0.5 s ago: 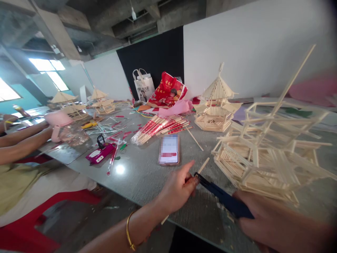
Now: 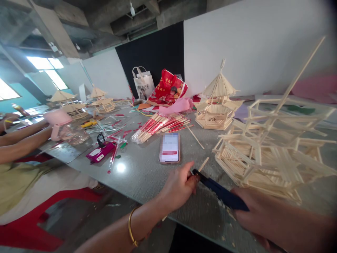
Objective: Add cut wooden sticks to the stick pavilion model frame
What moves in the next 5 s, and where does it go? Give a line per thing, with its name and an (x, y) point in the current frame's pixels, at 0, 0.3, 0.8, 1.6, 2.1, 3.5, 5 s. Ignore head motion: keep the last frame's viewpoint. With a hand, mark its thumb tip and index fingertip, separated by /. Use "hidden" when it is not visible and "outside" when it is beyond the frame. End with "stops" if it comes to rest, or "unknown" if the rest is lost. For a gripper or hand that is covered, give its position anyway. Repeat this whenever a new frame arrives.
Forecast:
dark blue cutting pliers: (226, 196) (225, 194) (234, 206) (236, 209) (231, 201) (229, 198) hidden
left hand: (199, 176)/(197, 164) (194, 182)/(191, 183) (184, 185)/(183, 190) (185, 184)/(187, 187) (186, 182)/(184, 188) (185, 178)/(185, 183) unknown
right hand: (234, 218)/(231, 216) (228, 211)/(235, 219) (213, 195)/(229, 215) (211, 186)/(233, 221) (212, 197)/(234, 218) (216, 202)/(240, 223) unknown

